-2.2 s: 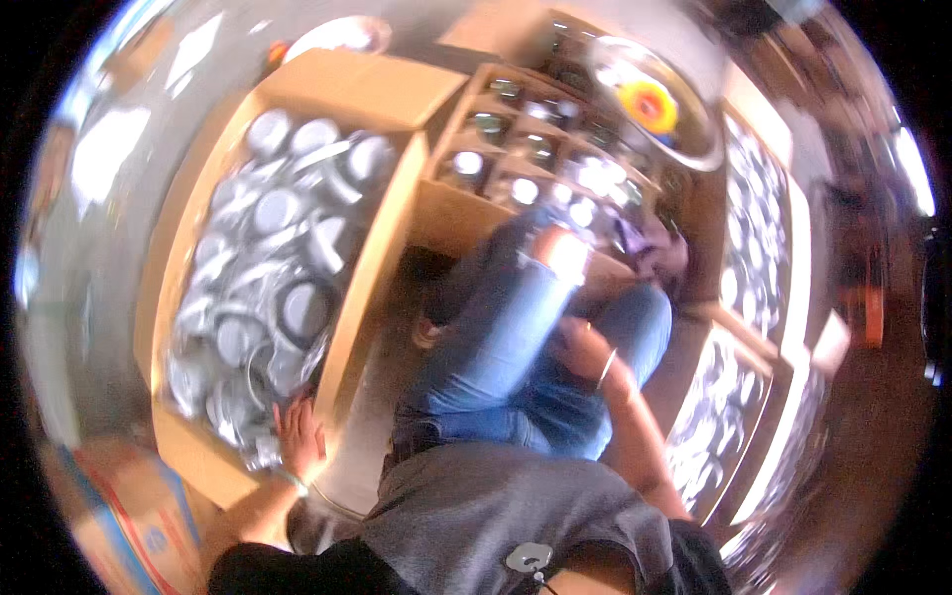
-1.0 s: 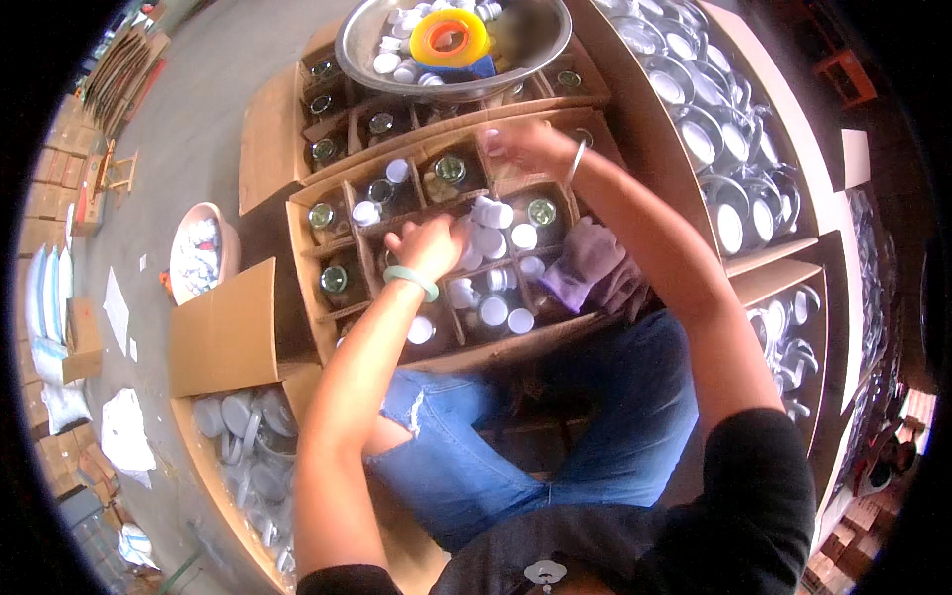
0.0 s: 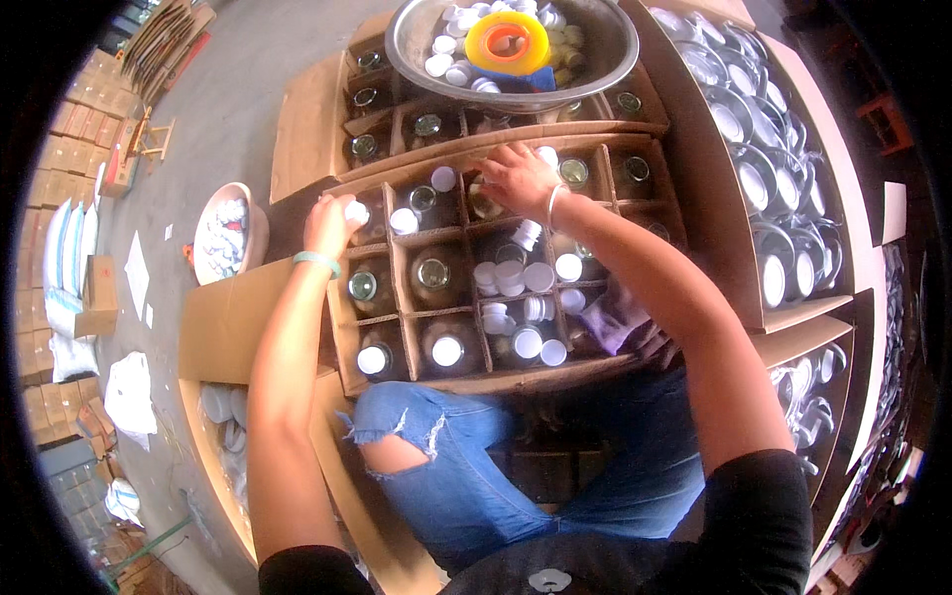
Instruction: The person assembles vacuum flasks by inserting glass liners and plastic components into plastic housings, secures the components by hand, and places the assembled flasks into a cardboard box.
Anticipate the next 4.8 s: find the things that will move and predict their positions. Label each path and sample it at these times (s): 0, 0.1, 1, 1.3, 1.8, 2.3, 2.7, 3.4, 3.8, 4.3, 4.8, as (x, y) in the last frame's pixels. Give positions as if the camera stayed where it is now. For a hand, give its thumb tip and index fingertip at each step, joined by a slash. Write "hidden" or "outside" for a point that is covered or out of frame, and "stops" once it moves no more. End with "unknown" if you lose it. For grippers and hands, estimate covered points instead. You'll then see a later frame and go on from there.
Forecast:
small white plastic cap: (355, 213) (367, 209) (360, 182) hidden hidden hidden (356, 213) stops
small white plastic cap: (598, 164) (588, 165) (499, 179) stops
small white plastic cap: (403, 222) (403, 222) (401, 196) (400, 189) (426, 192) stops
small white plastic cap: (442, 178) (442, 178) hidden hidden hidden (409, 209) (346, 274) (369, 281) stops
small white plastic cap: hidden hidden hidden hidden hidden hidden (530, 230) (638, 143) (641, 163) stops
small white plastic cap: hidden hidden hidden hidden hidden hidden hidden hidden (514, 272) (432, 275) (419, 273)
small white plastic cap: hidden hidden hidden hidden hidden hidden hidden hidden (571, 268) (581, 234) (586, 236)
left hand: (360, 221)/(357, 200) (372, 213)/(365, 193) (393, 172)/(385, 149) (395, 185)/(393, 165) (411, 207)/(392, 176) (398, 211)/(387, 164) (350, 275)/(337, 238) (373, 289)/(368, 266) (506, 291)/(510, 259) (439, 285)/(430, 259) (494, 287)/(484, 249)
right hand: (492, 191)/(481, 156) (496, 189)/(488, 157) (516, 162)/(521, 135) (541, 180)/(545, 138) (510, 178)/(524, 156) (580, 149)/(587, 147) (556, 235)/(539, 232) (628, 164)/(633, 111) (640, 177)/(638, 139) (588, 258)/(575, 207) (577, 276)/(564, 229)

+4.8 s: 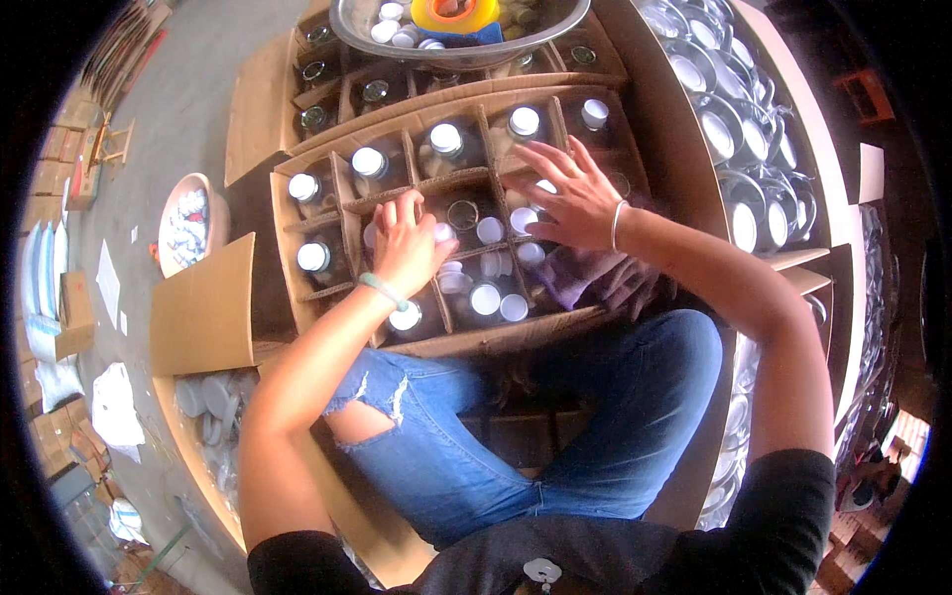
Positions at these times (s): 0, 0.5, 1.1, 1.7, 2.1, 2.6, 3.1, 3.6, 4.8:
purple work gloves: (602, 277) (602, 277) (602, 277) (554, 200) (650, 235) (429, 8) stops
small white plastic cap: (442, 234) (467, 211) (475, 210) stops
small white plastic cap: (524, 220) (560, 183) (597, 192) (620, 182) (624, 185) stops
handful of white plastic caps: hidden hidden hidden hidden hidden (478, 213) (501, 230) (327, 276) (395, 26)
handful of white plastic caps: hidden hidden hidden hidden hidden (531, 255) (548, 248) (518, 306) (508, 39)
left hand: (452, 244)/(440, 207) (470, 226)/(467, 195) (575, 283)/(574, 239) (585, 178)/(583, 182) (639, 204)/(639, 193) (482, 216)/(496, 183) (488, 238)/(509, 220) (346, 278)/(347, 268) (419, 2)/(426, 22)
right hand: (538, 228)/(522, 181) (569, 195)/(574, 173) (605, 198)/(603, 171) (618, 195)/(619, 163) (677, 135)/(669, 122) (545, 270)/(546, 252) (548, 272)/(557, 231) (522, 325)/(531, 294) (523, 62)/(531, 44)

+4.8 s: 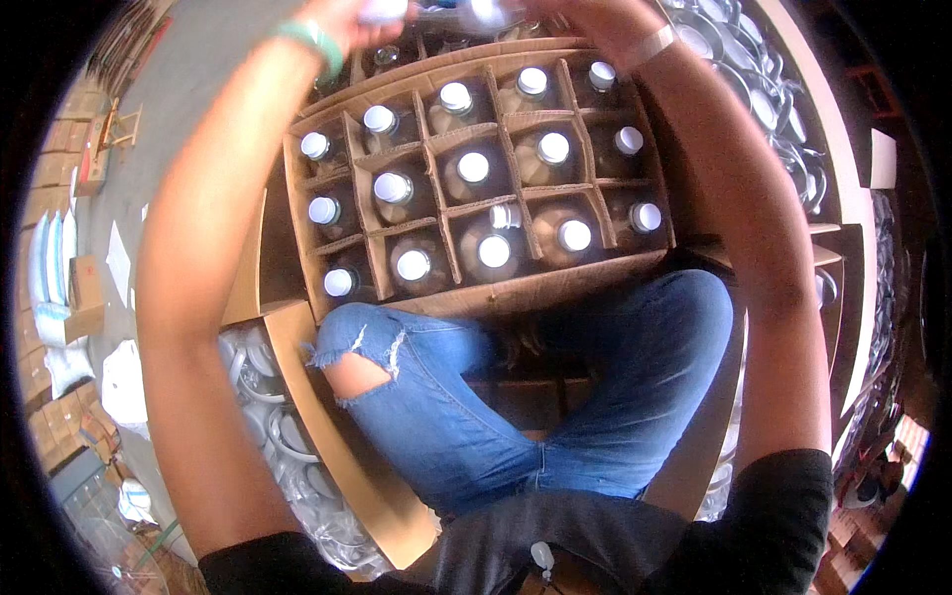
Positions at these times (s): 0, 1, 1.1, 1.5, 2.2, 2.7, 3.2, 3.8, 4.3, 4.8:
cream flask housing with bear print: hidden (338, 470) (338, 470) (323, 470) (235, 536) (392, 504) (498, 370) (562, 473) (567, 506) (574, 511)
grey plastic flask base: hidden hidden hidden hidden hidden hidden hidden (569, 416) (608, 491) (602, 482)
left hand: outside/(411, 5) (292, 502)/(273, 497) (315, 501)/(295, 498) (317, 494)/(300, 491) (193, 558)/(171, 531) (190, 561)/(205, 473) (378, 155)/(404, 168) (457, 467)/(493, 342) outside/(478, 552) outside/(570, 572)
right hand: (497, 30)/(506, 16) (530, 2)/outside (491, 61)/(467, 4) (583, 267)/(559, 221) (462, 505)/(409, 510) (538, 571)/(543, 568) (598, 437)/(572, 427) (689, 405)/(617, 348) (729, 384)/(637, 286) (750, 251)/(617, 147)

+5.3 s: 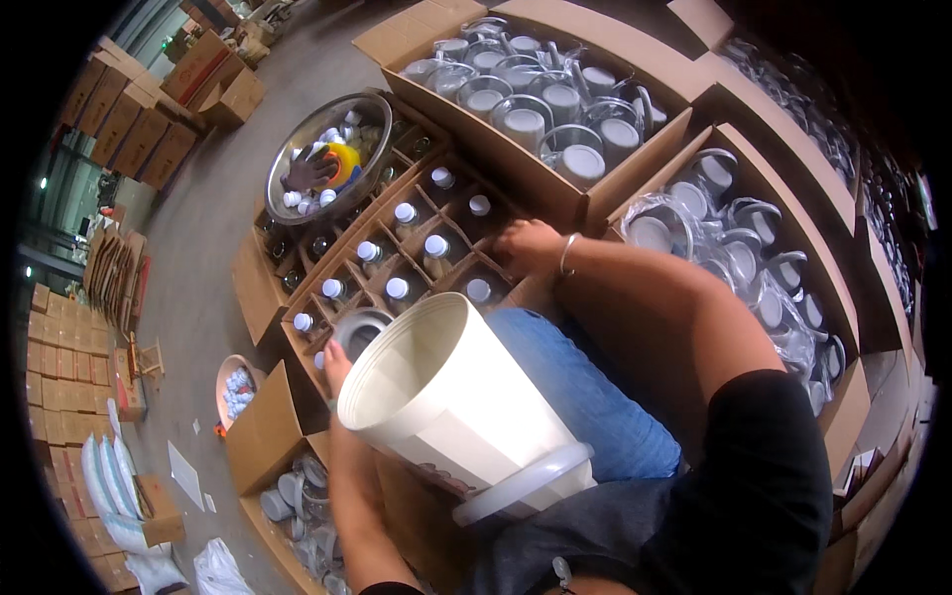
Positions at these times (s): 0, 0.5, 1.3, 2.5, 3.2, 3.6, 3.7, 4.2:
cream flask housing with bear print: (464, 409) (464, 409) (464, 409) (464, 409) (464, 409) (484, 420) (486, 419) (499, 410)
grey plastic flask base: (361, 333) (372, 331) (367, 388) (263, 312) (272, 244) (403, 321) (410, 323) (446, 315)
silver glass liner: (509, 256) (518, 244) (366, 254) hidden (426, 362) hidden hidden hidden
left hand: (339, 338)/(334, 330) (365, 311)/(353, 300) (334, 298)/(371, 259) (256, 356)/(234, 304) (315, 298)/(274, 263) (294, 345)/(346, 264) (311, 353)/(357, 268) (388, 345)/(412, 309)
right hand: (510, 268)/(500, 251) (516, 244)/(477, 200) (389, 202)/(353, 112) (454, 357)/(448, 337) (285, 197)/(293, 215) (458, 317)/(400, 293) (470, 313)/(413, 298) (463, 247)/(416, 288)

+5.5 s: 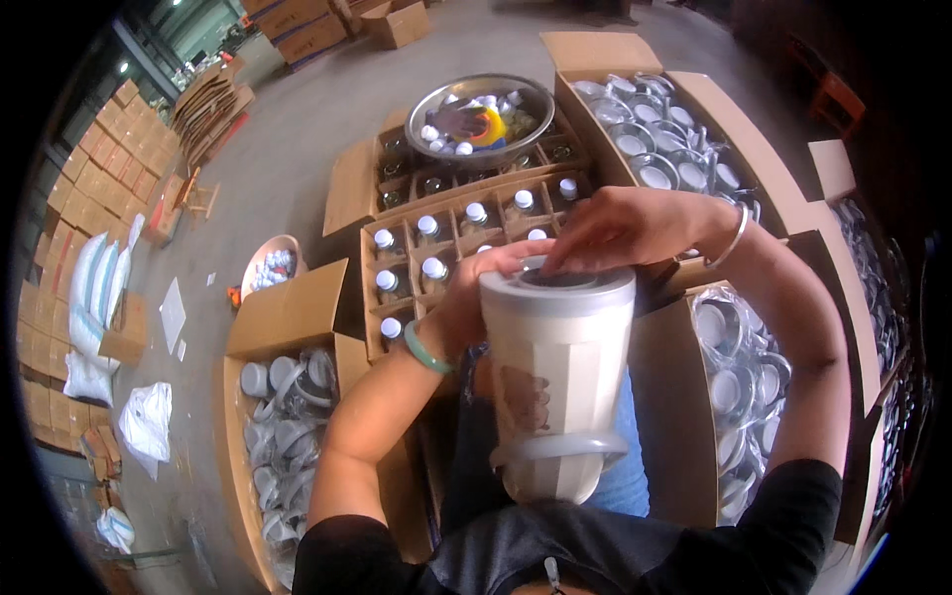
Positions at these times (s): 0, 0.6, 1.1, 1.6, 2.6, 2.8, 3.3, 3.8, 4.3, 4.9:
cream flask housing with bear print: (555, 384) (565, 480) (561, 525) (560, 481) (565, 385) (554, 385) (558, 384) (558, 384) (558, 384) (538, 394)
grey plastic flask base: (556, 283) (571, 426) (552, 502) (551, 441) (596, 253) (578, 259) (560, 277) (560, 277) (560, 277) (521, 273)
clear plastic bag: hidden hidden hidden hidden (333, 444) (344, 442) (299, 342) (446, 161) (563, 238) (538, 335)
left hand: (514, 251)/(556, 247) (508, 354)/(566, 291) (494, 420)/(547, 324) (491, 363)/(531, 301) (333, 403)/(327, 403) (339, 430)/(336, 428) (329, 242)/(343, 255) (376, 119)/(394, 128) (450, 339)/(474, 366) (512, 485)/(477, 443)
right hand: (571, 273)/(552, 272) (591, 435)/(561, 399) (583, 502)/(554, 452) (536, 429)/(595, 361) (596, 244)/(605, 252) (578, 252)/(591, 259) (392, 237)/(395, 184) (538, 194)/(539, 183) (640, 302)/(640, 300) (608, 430)/(593, 421)

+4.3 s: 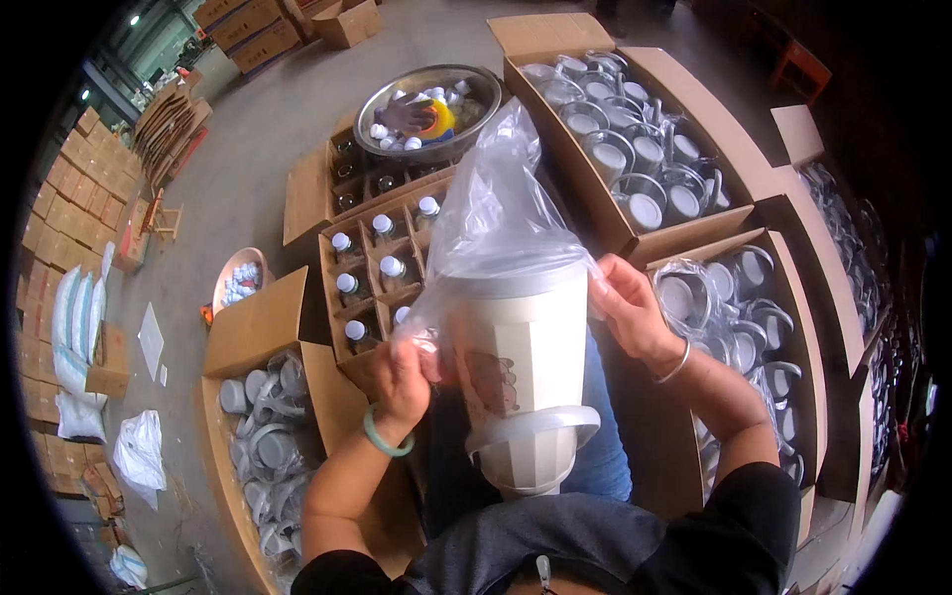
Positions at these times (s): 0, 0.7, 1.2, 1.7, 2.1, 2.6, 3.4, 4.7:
cream flask housing with bear print: (521, 379) (495, 384) (485, 377) (430, 345) (347, 404) (267, 464) (408, 431) (436, 387)
grey plastic flask base: (513, 275) (460, 263) (415, 278) hidden hidden hidden hidden hidden
clear plastic bag: (498, 223) (484, 325) (460, 355) (388, 345) (318, 406) (259, 493) (421, 425) (467, 382)
bagged blue flask with grey lid: hidden hidden hidden hidden hidden hidden (749, 400) (776, 402)
left hand: (394, 337)/(426, 361) (479, 476)/(437, 437) (505, 514)/(494, 505) (405, 482)/(345, 441) (388, 489)/(292, 427) (198, 439)/(190, 389) (331, 413)/(310, 412) (393, 364)/(360, 350)
right hand: (592, 281)/(592, 279) (574, 413)/(556, 406) (587, 422)/(564, 403) (536, 298)/(543, 279) (386, 391)/(393, 365) (196, 392)/(175, 333) (765, 395)/(772, 389) (757, 418)/(766, 409)

